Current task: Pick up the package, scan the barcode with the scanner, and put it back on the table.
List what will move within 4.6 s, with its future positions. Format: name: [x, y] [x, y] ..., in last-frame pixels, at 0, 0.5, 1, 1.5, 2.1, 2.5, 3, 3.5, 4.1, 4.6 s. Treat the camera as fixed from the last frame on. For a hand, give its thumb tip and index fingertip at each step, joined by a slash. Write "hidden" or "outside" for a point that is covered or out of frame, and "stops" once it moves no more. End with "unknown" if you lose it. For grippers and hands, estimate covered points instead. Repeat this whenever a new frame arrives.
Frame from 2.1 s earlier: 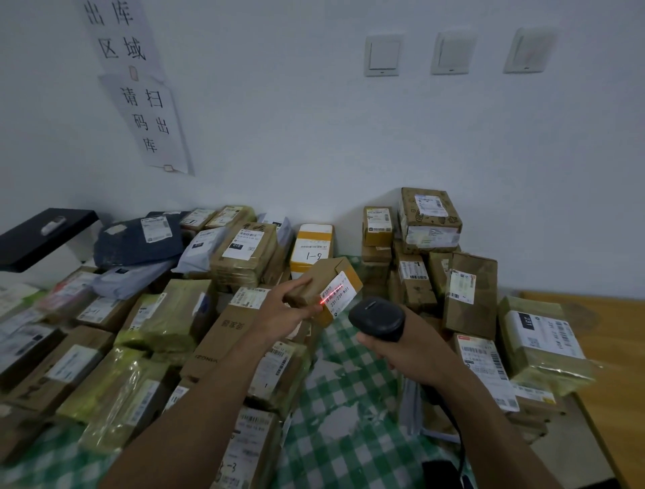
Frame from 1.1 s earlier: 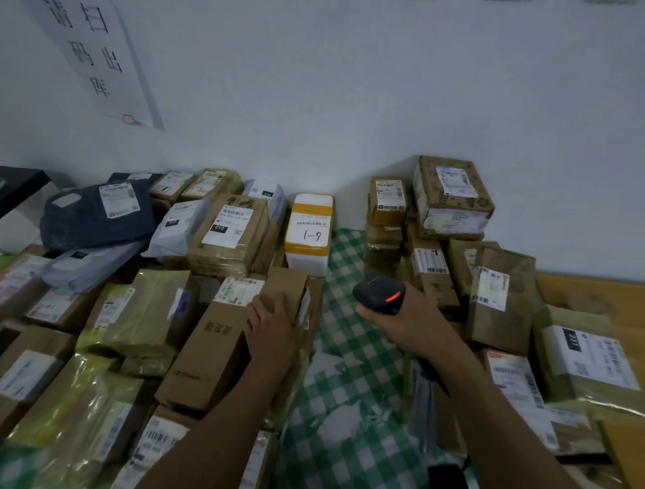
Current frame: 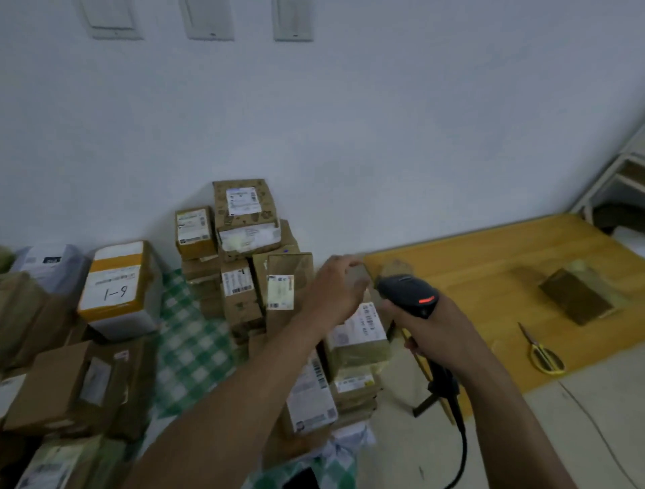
black barcode scanner: [409, 296] [470, 280] [461, 292] [458, 287] [468, 243] [228, 333] [120, 356] [157, 336] [127, 368] [131, 381]
taped cardboard box marked 2-3: [395, 270] [403, 271] [397, 278] [402, 266] [392, 220] [172, 345] [44, 403] [102, 391] [101, 379] [112, 362]
left hand: [369, 276]/[364, 261] [421, 264]/[417, 258] [411, 290]/[389, 269] [421, 267]/[395, 258] [402, 237]/[388, 188] [150, 424]/[110, 323] [19, 473]/outside [50, 434]/[48, 396] [124, 412]/[80, 381] [140, 391]/[96, 362]
right hand: [385, 302]/[393, 306] [454, 278]/[456, 279] [448, 289]/[450, 291] [445, 285]/[447, 287] [448, 243]/[455, 232] [185, 350]/[215, 303] [75, 372]/[114, 336] [104, 370]/[140, 335] [97, 401]/[115, 368] [108, 408]/[119, 387]

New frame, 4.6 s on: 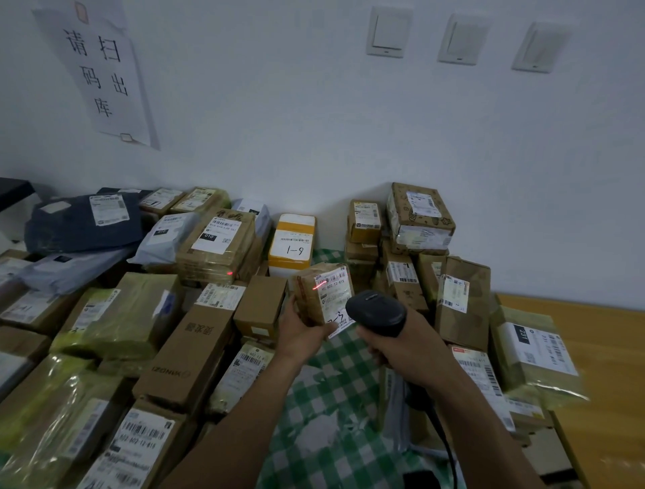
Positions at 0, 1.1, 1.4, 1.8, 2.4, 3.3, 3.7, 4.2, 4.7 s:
black barcode scanner: [377, 314] [354, 263] [355, 267] [368, 263] [407, 241] [403, 232] [387, 243] [376, 248] [359, 229]
taped cardboard box marked 2-3: [324, 298] [299, 251] [300, 267] [298, 268] [294, 265] [286, 261] stops
small box with yellow tape: [365, 221] [365, 221] [365, 221] [365, 221] [367, 219] [368, 244] [341, 233] [334, 235] [299, 213]
left hand: [341, 329]/[307, 294] [279, 266]/[285, 241] [281, 268]/[288, 244] [307, 263]/[299, 263] [366, 219]/[357, 220] [372, 259]/[342, 223] [347, 246]/[314, 212] [338, 249]/[306, 217] [301, 215]/[284, 194]
right hand: [359, 327]/[365, 315] [339, 270]/[346, 262] [341, 274]/[348, 266] [354, 268]/[358, 258] [391, 243]/[394, 237] [385, 234]/[398, 221] [369, 252]/[376, 243] [358, 256]/[360, 244] [342, 235]/[346, 224]

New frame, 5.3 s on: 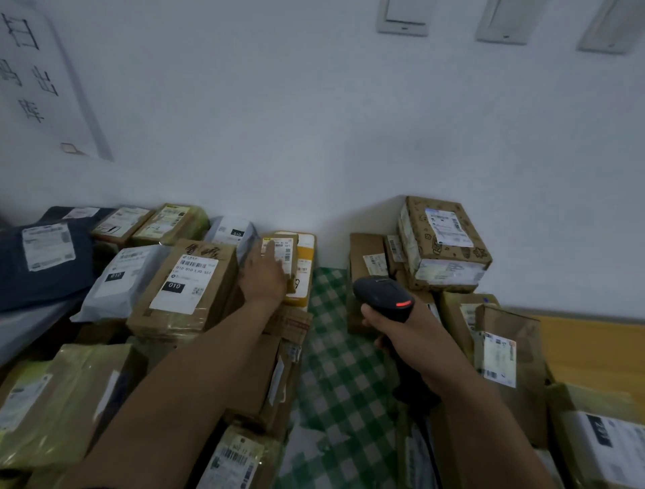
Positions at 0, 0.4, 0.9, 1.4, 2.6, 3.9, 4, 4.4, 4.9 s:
black barcode scanner: [384, 298] [474, 317] [525, 325] [508, 319] outside outside outside outside outside
doodle-patterned cardboard box: [444, 241] [444, 241] [446, 242] [436, 233] [372, 446] [342, 450] [346, 488] outside outside
left hand: [280, 263]/[272, 242] [405, 254]/[391, 245] [453, 234]/[417, 237] [413, 240]/[415, 236] outside/[324, 428] outside/[283, 421] outside/[285, 454] outside outside
right hand: [364, 305]/[367, 294] [446, 319]/[449, 309] [497, 324]/[497, 319] [484, 321]/[486, 311] outside/[478, 463] outside outside outside outside

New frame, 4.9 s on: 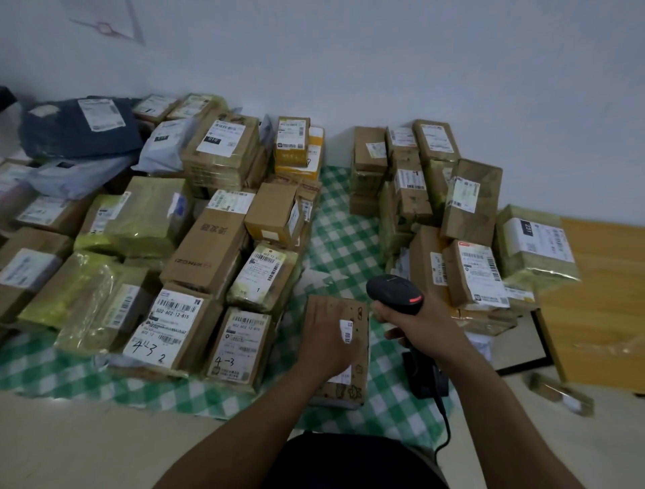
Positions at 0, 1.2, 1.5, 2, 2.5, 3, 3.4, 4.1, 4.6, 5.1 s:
black barcode scanner: [395, 294] [561, 260] [643, 250] [632, 242] outside [642, 217] [568, 238] [536, 257] [524, 259] [469, 256]
doodle-patterned cardboard box: [337, 350] [307, 351] stops
yellow-green wrapped box labeled 231: [537, 246] [537, 246] [537, 246] [546, 239] [567, 209] [474, 191] [444, 214] [414, 225] [394, 246] [355, 261]
left hand: [361, 334]/[339, 296] [485, 252]/[474, 241] [567, 243]/[554, 231] [576, 243]/[550, 231] [587, 249]/[562, 205] [515, 237]/[466, 176] [463, 218]/[441, 188] [424, 227]/[405, 193] [404, 262]/[372, 234] [364, 269]/[333, 255]
right hand: [373, 302]/[379, 298] [537, 272]/[540, 259] [616, 254]/[618, 244] [612, 245]/[610, 228] outside [612, 237]/[634, 210] [562, 261]/[541, 227] [537, 285]/[513, 254] [516, 282]/[502, 255] [460, 274]/[456, 265]

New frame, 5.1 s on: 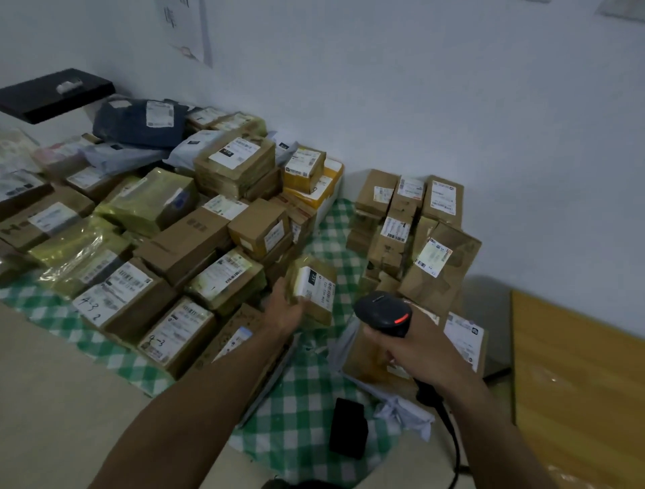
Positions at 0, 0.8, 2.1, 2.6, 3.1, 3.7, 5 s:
black barcode scanner: [384, 315] [375, 308] [556, 380] [550, 375] [608, 350] [599, 330] [466, 338]
yellow-green wrapped box labeled 231: [311, 290] [292, 289] [294, 297] stops
brown box with large white label: [464, 342] [464, 342] [464, 342] [479, 350] [543, 354] [542, 363] [371, 272]
left hand: [310, 299]/[290, 278] [303, 311]/[297, 284] [493, 373]/[475, 341] [491, 382]/[453, 326] [568, 390]/[491, 327] [508, 373]/[481, 321] [371, 293]/[308, 249]
right hand: [367, 329]/[370, 320] [357, 321]/[363, 311] [537, 386]/[535, 382] [534, 384]/[532, 379] [585, 352]/[590, 335] [558, 357]/[558, 317] [450, 363]/[450, 322]

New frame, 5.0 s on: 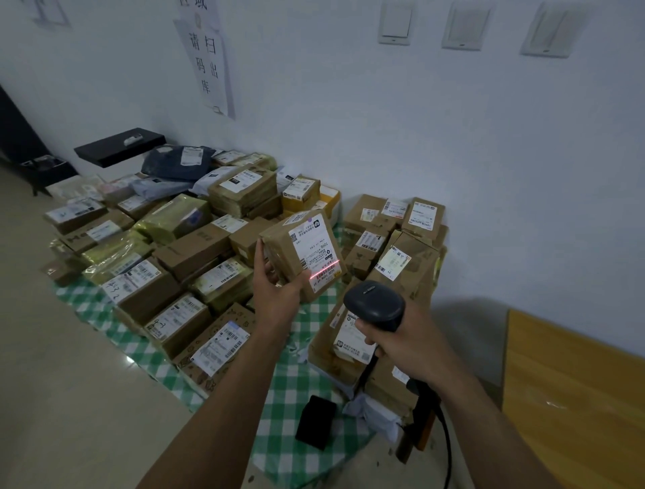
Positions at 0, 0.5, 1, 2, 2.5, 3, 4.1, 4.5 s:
black barcode scanner: [375, 305] [338, 317] [290, 335] [402, 343] [386, 331] [393, 311] [350, 306] [304, 313]
brown box with large white label: [304, 254] [252, 304] [202, 341] stops
small box with red-cornered label: [356, 338] [356, 338] [356, 338] [352, 335] [354, 327] [335, 297] [308, 288] [238, 293]
left hand: [310, 274]/[261, 238] [252, 315]/[207, 304] [197, 344]/[183, 348] [353, 354]/[339, 333] [345, 347]/[339, 326] [332, 318]/[312, 285] [308, 312]/[295, 279] [229, 310]/[216, 291]
right hand: [357, 324]/[365, 294] [320, 335]/[329, 309] [274, 354]/[283, 329] [379, 353]/[389, 333] [366, 338]/[376, 325] [372, 323]/[377, 303] [331, 318]/[336, 298] [284, 330]/[298, 314]

